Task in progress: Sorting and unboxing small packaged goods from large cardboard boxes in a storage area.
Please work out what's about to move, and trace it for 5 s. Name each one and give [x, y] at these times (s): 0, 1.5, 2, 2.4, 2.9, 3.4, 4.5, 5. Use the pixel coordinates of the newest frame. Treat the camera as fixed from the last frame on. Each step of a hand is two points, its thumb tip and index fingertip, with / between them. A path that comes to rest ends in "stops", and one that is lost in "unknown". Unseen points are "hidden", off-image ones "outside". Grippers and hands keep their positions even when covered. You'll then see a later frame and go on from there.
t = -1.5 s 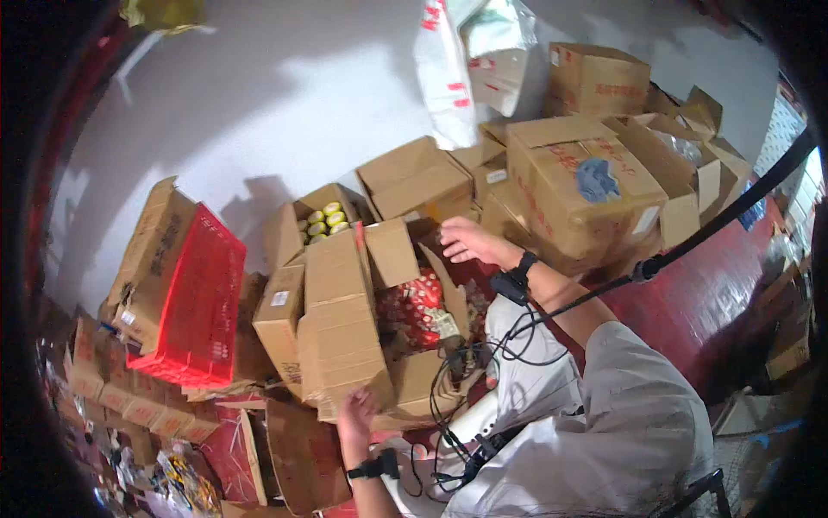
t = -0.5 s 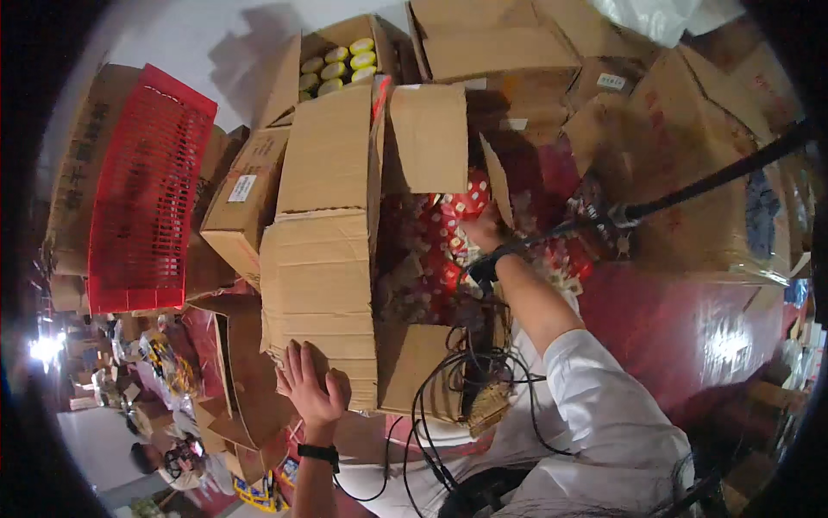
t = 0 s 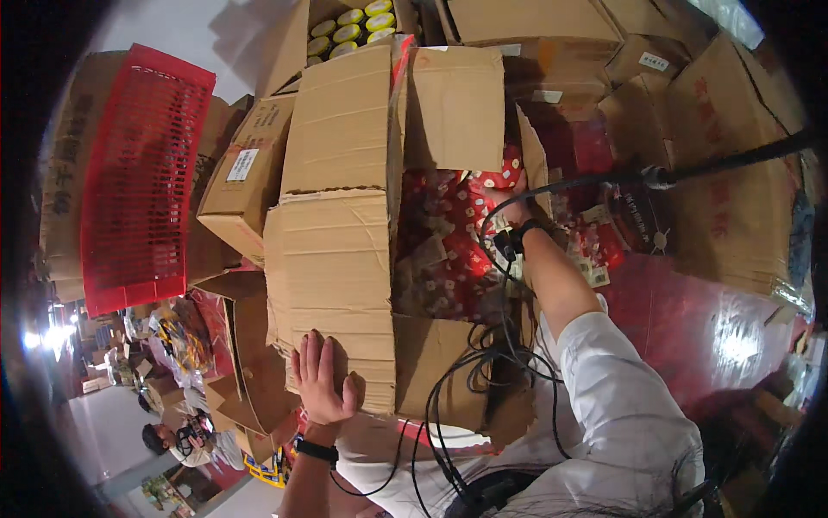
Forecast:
red patterned snack bag: [498, 181] [499, 188] [492, 227] [612, 234] [605, 231] [605, 230] hidden [591, 247]
right hand: [480, 190]/[518, 171] [505, 199]/[503, 201] [512, 214]/[508, 217] [616, 257]/[619, 241] [612, 242]/[615, 234] [617, 213]/[615, 214] [467, 280]/[466, 279] [449, 299]/[461, 298]

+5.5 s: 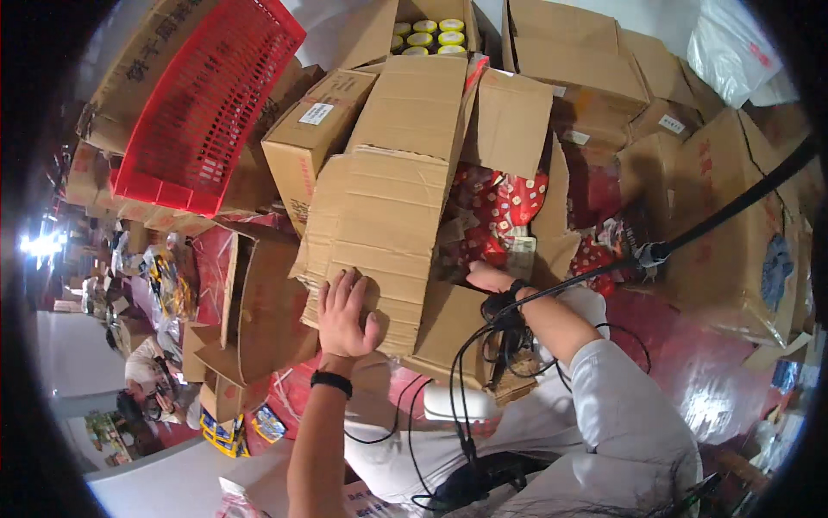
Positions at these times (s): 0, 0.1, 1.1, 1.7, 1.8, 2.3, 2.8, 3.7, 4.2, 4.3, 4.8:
red snack bag with clear window: [481, 249] [481, 247] [666, 237] [599, 255] [599, 255] hidden hidden hidden hidden hidden hidden
red patterned snack bag: [489, 218] [489, 218] [489, 218] [489, 218] [489, 218] [489, 218] [502, 233] [489, 242] [485, 243] [487, 239] [550, 232]
right hand: [465, 277]/[468, 273] [464, 272]/[465, 270] [670, 240]/[669, 239] [614, 227]/[615, 227] [600, 212]/[601, 213] [504, 211]/[516, 204] [504, 213]/[503, 209] [482, 224]/[490, 215] [488, 219]/[487, 215] [495, 214]/[495, 210] [592, 204]/[589, 197]

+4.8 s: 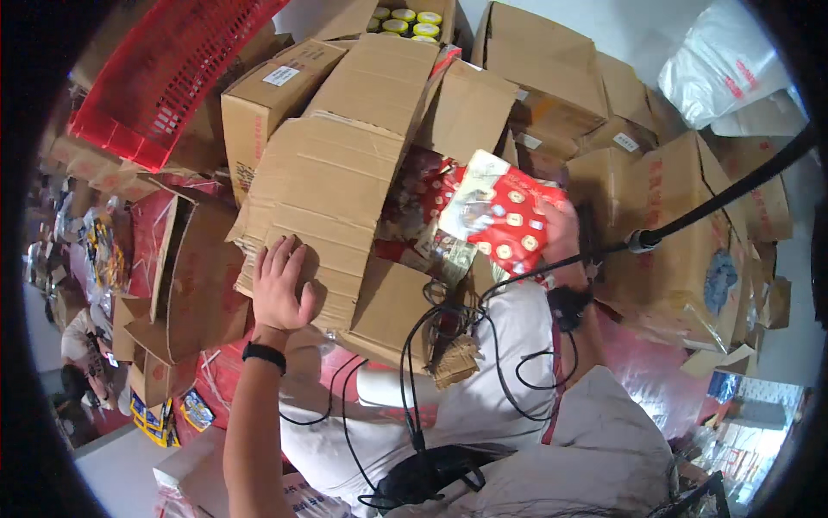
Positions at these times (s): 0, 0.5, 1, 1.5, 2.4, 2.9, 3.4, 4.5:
red patterned snack bag: [502, 214] [588, 245] [552, 253] hidden hidden hidden hidden hidden
bunch of red patterned snack bags: [467, 187] [467, 187] [467, 187] [467, 187] [463, 196] [461, 192] [459, 198] [560, 238]
right hand: [541, 198]/[538, 192] [617, 243]/[615, 236] [558, 256]/[558, 253] [472, 193]/[471, 192] [450, 198]/[445, 202] [428, 207]/[429, 208] [445, 200]/[450, 189] [566, 254]/[566, 248]

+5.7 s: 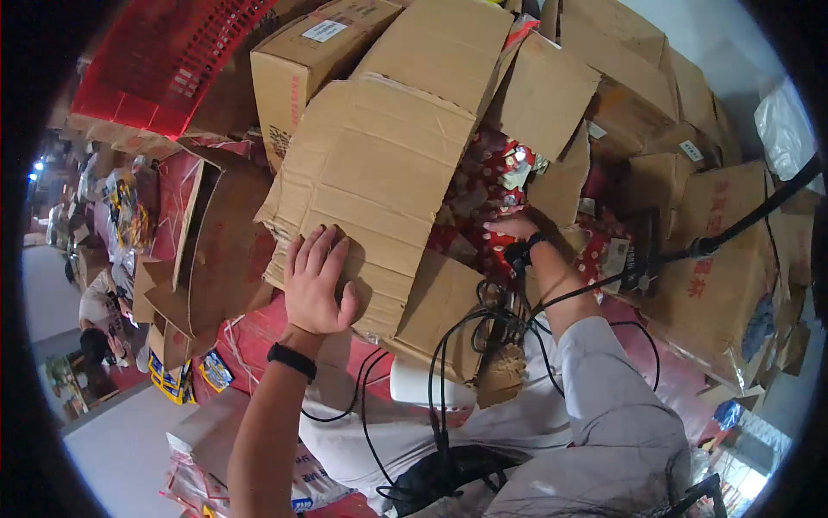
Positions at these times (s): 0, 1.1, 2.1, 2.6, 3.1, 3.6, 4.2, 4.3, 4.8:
red patterned snack bag: [502, 240] [550, 206] [593, 242] [593, 240] [593, 240] [593, 240] [593, 240] hidden hidden
red and cream snack bag: hidden hidden hidden hidden [445, 240] [443, 243] [500, 187] [563, 193] [600, 263]
right hand: [485, 220]/[493, 208] [569, 215]/[571, 185] [587, 275]/[589, 267] [464, 226]/[480, 219] [459, 248]/[460, 240] [462, 256]/[464, 257] [516, 189]/[507, 185] [599, 216]/[584, 205] [638, 303]/[632, 294]

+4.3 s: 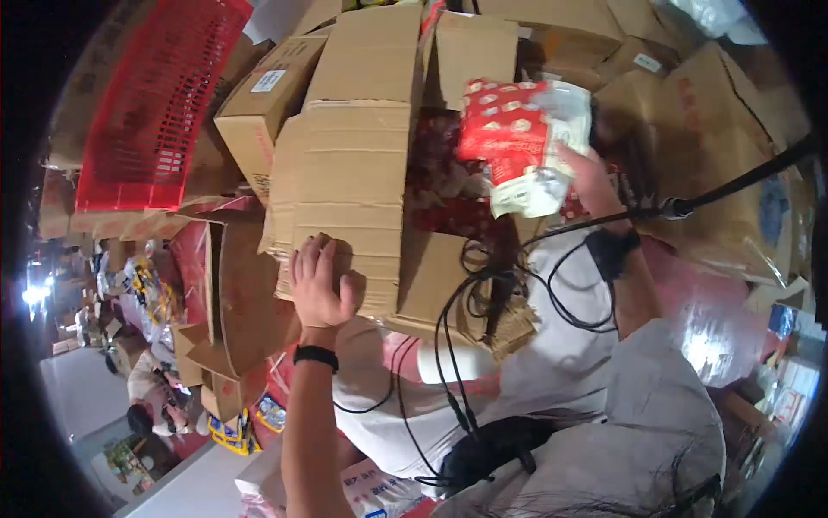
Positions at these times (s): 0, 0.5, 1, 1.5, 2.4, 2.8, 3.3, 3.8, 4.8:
red and cream snack bag: [524, 142] [593, 200] [582, 183] [582, 183] [582, 183] [582, 183] [582, 183] hidden hidden
red and cream snack bag: hidden hidden hidden hidden hidden [413, 219] [415, 215] [479, 144] [610, 185]
right hand: [560, 149]/[546, 145] [642, 225]/[634, 219] [619, 213]/[612, 209] [446, 193]/[445, 194] [406, 221]/[404, 228] [400, 206]/[414, 215] [402, 196]/[405, 196] [521, 120]/[511, 122] [643, 228]/[632, 225]

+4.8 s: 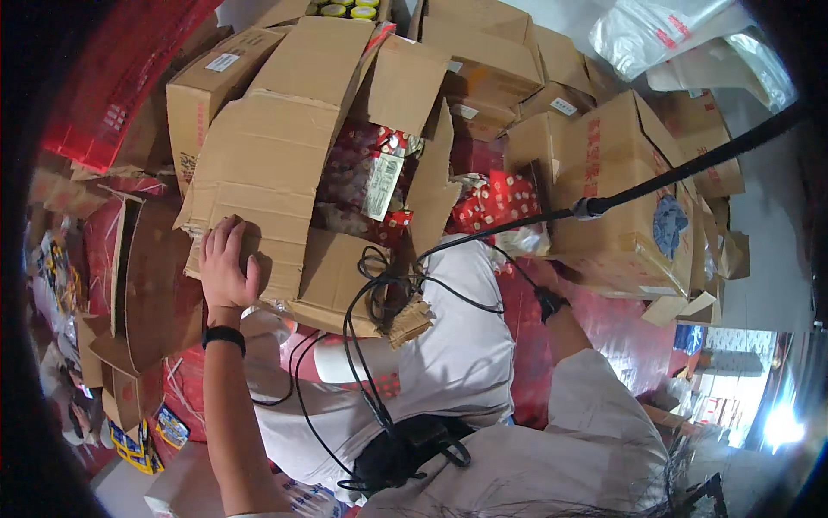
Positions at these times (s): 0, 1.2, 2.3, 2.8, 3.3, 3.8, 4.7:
red and cream snack bag: [508, 211] [481, 202] [481, 202] [481, 202] [481, 202] [481, 202] hidden
bunch of red snack bags with clear windows: hidden hidden [387, 153] [387, 153] [381, 167] [372, 168] [543, 175]
left hand: [251, 259]/[239, 223] [256, 260]/[242, 226] [250, 275]/[237, 236] [249, 279]/[234, 243] [246, 277]/[230, 243] [251, 273]/[240, 233] [257, 256]/[243, 224]
right hand: [537, 248]/[527, 246] [390, 172]/[394, 176] [359, 182]/[357, 172] [351, 167]/[347, 158] [353, 156]/[352, 155] [369, 147]/[375, 160] [575, 188]/[561, 185]

